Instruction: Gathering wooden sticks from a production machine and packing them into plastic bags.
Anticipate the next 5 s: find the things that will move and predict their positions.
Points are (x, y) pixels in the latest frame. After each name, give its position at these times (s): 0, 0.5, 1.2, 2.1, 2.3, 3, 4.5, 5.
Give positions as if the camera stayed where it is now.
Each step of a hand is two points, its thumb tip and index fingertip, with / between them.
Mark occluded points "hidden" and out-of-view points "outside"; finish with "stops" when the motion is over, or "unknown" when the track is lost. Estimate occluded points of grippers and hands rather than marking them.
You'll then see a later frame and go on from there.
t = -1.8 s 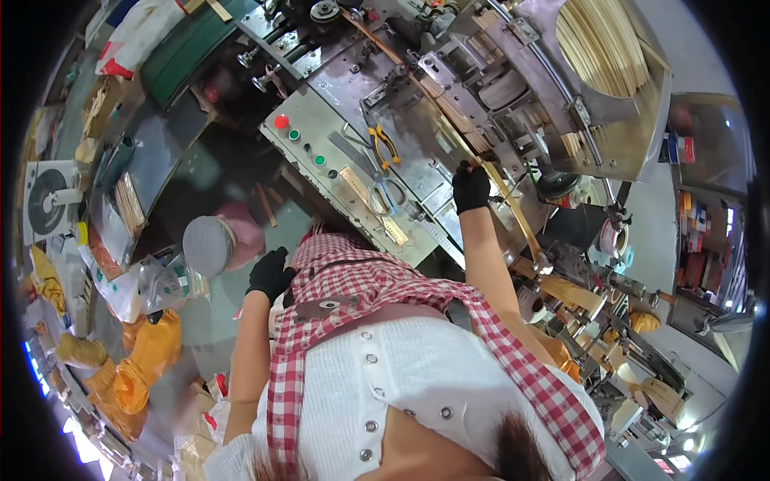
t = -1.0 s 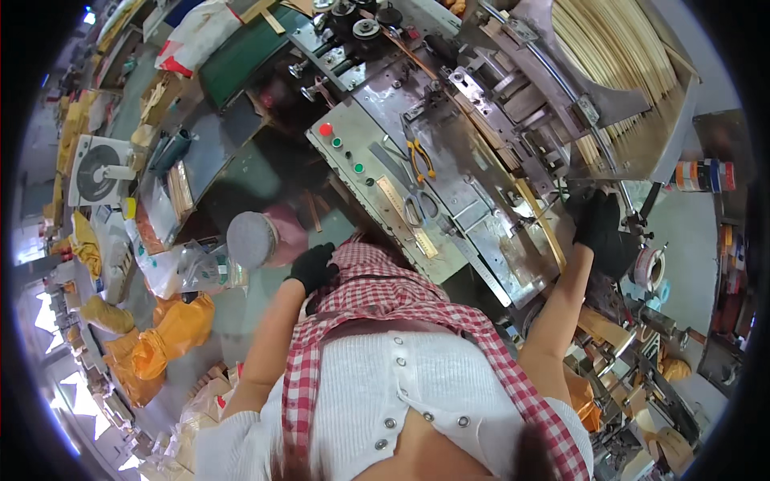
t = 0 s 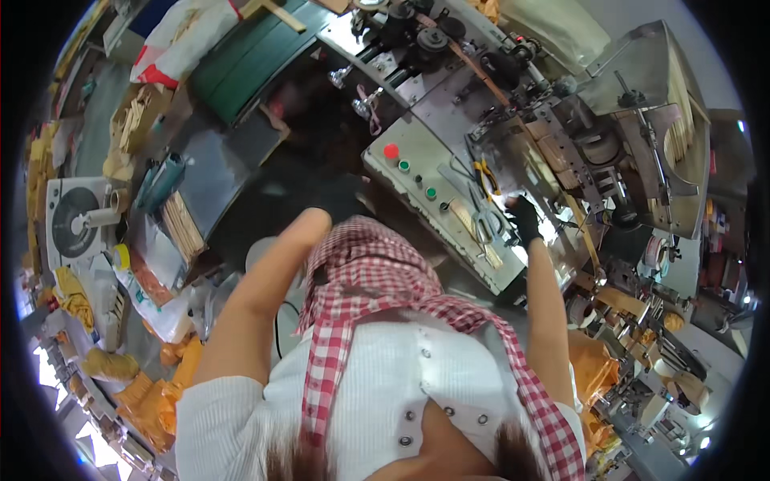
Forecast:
few printed stick sleeves: hidden hidden hidden outside outside (328, 7) (178, 65) (186, 45)
left hand: (354, 204)/(357, 189) (395, 191)/(408, 172) (394, 194)/(402, 187) (405, 186)/(412, 178) (405, 186)/(414, 178) (320, 31)/(318, 4) (173, 50)/(174, 55) (166, 50)/(156, 50)
right hand: (506, 193)/(505, 197) (490, 97)/(498, 82) (506, 99)/(508, 102) (502, 94)/(503, 93) (491, 80)/(493, 75) (390, 146)/(393, 142) (335, 134)/(338, 132) (264, 70)/(265, 63)

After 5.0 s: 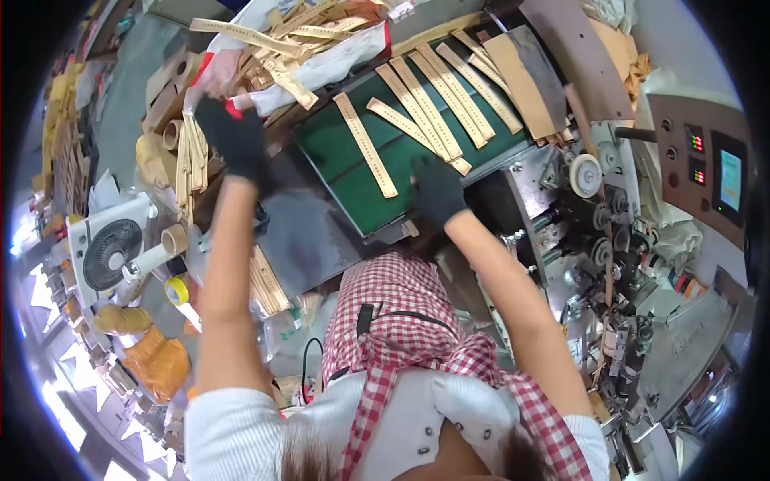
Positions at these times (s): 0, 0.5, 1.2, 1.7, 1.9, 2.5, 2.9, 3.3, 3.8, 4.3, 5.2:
handful of printed stick sleeves: (366, 144) (362, 138) (366, 149) (360, 153) (355, 170) (255, 42) (243, 45) (243, 45) (243, 45) (243, 45) hidden
left hand: (244, 93)/(221, 88) (366, 163)/(357, 169) (374, 146)/(355, 150) (363, 153)/(355, 152) (362, 171)/(359, 171) (326, 131)/(325, 112) (363, 161)/(333, 125) (360, 211)/(339, 188) (411, 175)/(375, 147) (394, 169)/(362, 147) (299, 274)/(290, 262)
right hand: (414, 180)/(416, 167) (408, 152)/(407, 165) (416, 144)/(424, 134) (425, 160)/(436, 147) (374, 190)/(379, 182) (297, 77)/(308, 64) (481, 106)/(487, 84) (417, 91)/(426, 83) (433, 126)/(459, 98) (439, 105)/(465, 82) (244, 204)/(248, 193)

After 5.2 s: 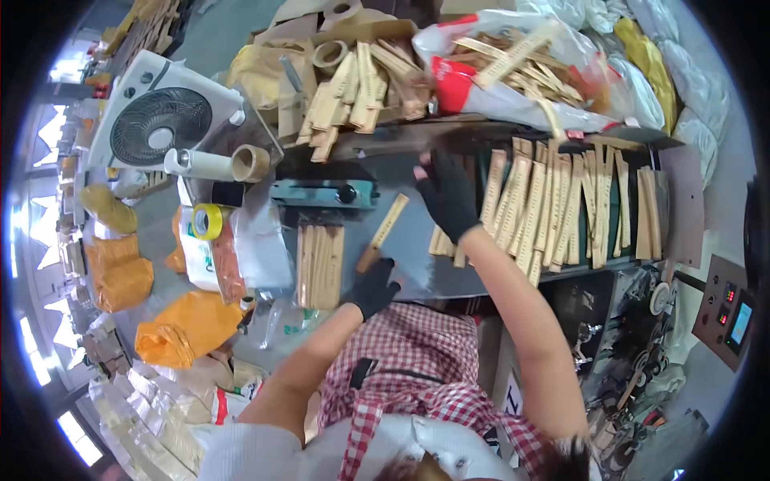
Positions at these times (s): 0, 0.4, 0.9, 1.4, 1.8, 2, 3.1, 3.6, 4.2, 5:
clear packet of paper-sleeved sticks: (320, 265) (320, 265) (320, 265) (320, 265) (320, 265) (320, 265) (320, 265) (320, 265) (330, 271) (253, 328)
pink stool with round grey seat: hidden hidden (348, 330) (373, 343) hidden hidden hidden hidden hidden (303, 349)
pair of paper-sleeved sticks: hidden (414, 109) (439, 176) (414, 224) stops
left hand: (396, 279)/(392, 261) (282, 306)/(276, 298) (321, 295)/(305, 275) (369, 351)/(357, 336) (359, 325)/(356, 318) (336, 305)/(335, 299) (319, 282)/(320, 282) (315, 287)/(308, 278) (327, 279)/(304, 257) (265, 338)/(255, 330)
right hand: (422, 176)/(431, 169) (404, 96)/(411, 96) (407, 233)/(414, 224) (400, 276)/(400, 269) (399, 282)/(396, 273) (400, 280)/(397, 271) (367, 160)/(363, 151) (352, 199)/(344, 187) (339, 265)/(344, 250) (269, 332)/(259, 316)

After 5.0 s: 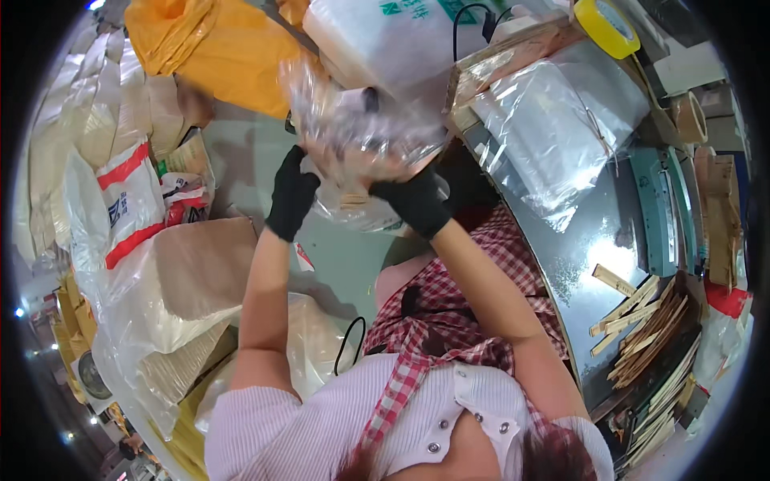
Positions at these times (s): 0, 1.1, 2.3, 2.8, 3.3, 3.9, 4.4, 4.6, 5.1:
clear packet of paper-sleeved sticks: (365, 150) (442, 250) hidden hidden hidden hidden hidden hidden hidden
large bundle of paper-sleeved sticks: hidden (655, 353) (645, 328) (637, 316) (606, 315) (691, 340) (688, 301) (665, 328) (624, 351)
clear carrier bag with green print: (361, 192) (443, 217) (457, 209) stops
left hand: (316, 174)/(316, 144) (480, 163)/(487, 129) (648, 295)/(652, 256) (643, 303)/(639, 290) (623, 296)/(627, 276) (649, 361)/(704, 264) (650, 318)/(688, 268) (656, 311)/(658, 287) (636, 323)/(638, 312)
right hand: (369, 188)/(387, 146) (589, 286)/(604, 281) (664, 330)/(662, 338) (636, 312)/(635, 306) (613, 302)/(608, 281) (644, 365)/(700, 314) (643, 308)/(692, 298) (652, 331)/(684, 282) (642, 334)/(641, 292)

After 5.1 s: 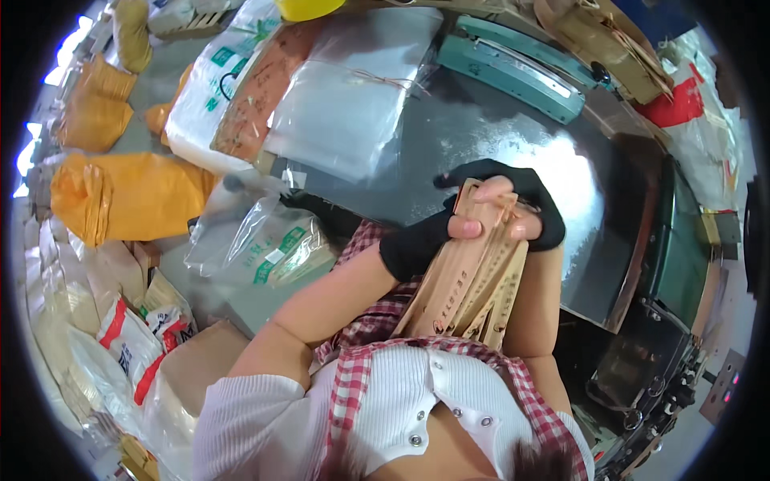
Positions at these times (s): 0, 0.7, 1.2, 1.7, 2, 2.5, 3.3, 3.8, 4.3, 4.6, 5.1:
large bundle of paper-sleeved sticks: (472, 267) (459, 261) (464, 258) (465, 259) (468, 261) (466, 264) (470, 271) (468, 267) (487, 274) (478, 283) (449, 241)
small clear plastic bag: (349, 96) (350, 102) (349, 107) (350, 104) (353, 104) (350, 121) (347, 129) (369, 140) (446, 154) (506, 167) (458, 216)
left hand: (482, 224)/(511, 205) (343, 165)/(338, 157) (334, 162)/(333, 157) (330, 150)/(326, 145) (329, 134)/(325, 133) (351, 180)/(340, 150) (341, 155)/(335, 158) (398, 139)/(392, 142) (429, 130)/(423, 136) (533, 232)/(534, 230) (400, 260)/(398, 228)
right hand: (515, 227)/(477, 185) (505, 191)/(477, 183) (504, 185)/(478, 176) (506, 185)/(481, 177) (505, 185)/(481, 177) (508, 188)/(482, 181) (515, 198)/(489, 187) (495, 186)/(470, 181) (533, 204)/(513, 197) (510, 186)/(480, 155) (485, 282)/(503, 261)

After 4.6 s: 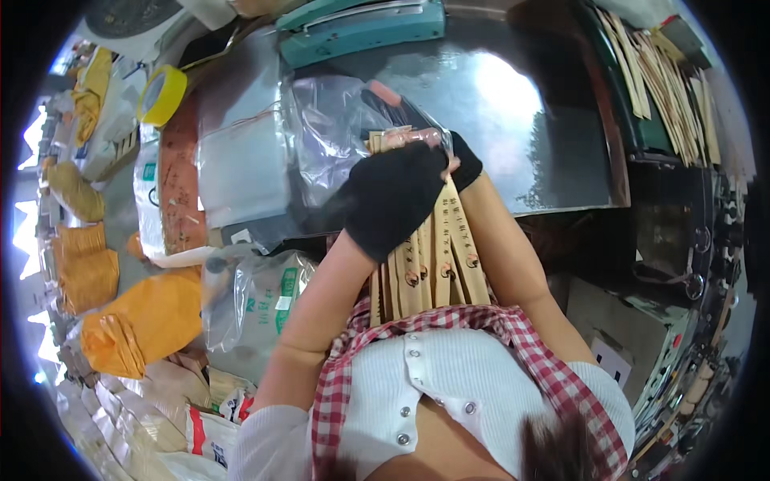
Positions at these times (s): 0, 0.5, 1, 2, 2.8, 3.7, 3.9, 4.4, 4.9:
large bundle of paper-sleeved sticks: (427, 240) (384, 217) (394, 233) (379, 224) (391, 110) (363, 94) (355, 99) (145, 289) (275, 313)
small clear plastic bag: (340, 135) (374, 192) (392, 228) (369, 216) (390, 101) (362, 91) (354, 94) (145, 289) (271, 315)
clear carrier bag with green print: (255, 298) (255, 298) (255, 298) (255, 298) (255, 298) (255, 298) (255, 298) (255, 298) (271, 333)
teal heat sealer: (361, 29) (361, 29) (361, 29) (361, 29) (319, 21) (337, 24) stops
left hand: (432, 165)/(431, 163) (356, 258)/(337, 233) (349, 302)/(345, 283) (268, 219)/(294, 225) (370, 96)/(375, 86) (313, 211)/(291, 182) (240, 296)/(217, 284) (221, 333)/(199, 346) (246, 360)/(245, 358)
right hand: (399, 134)/(361, 126) (443, 232)/(450, 202) (469, 272)/(473, 265) (402, 177)/(386, 145) outside (404, 9)/outside (400, 70)/(413, 48) (203, 290)/(186, 263) (293, 304)/(273, 300)

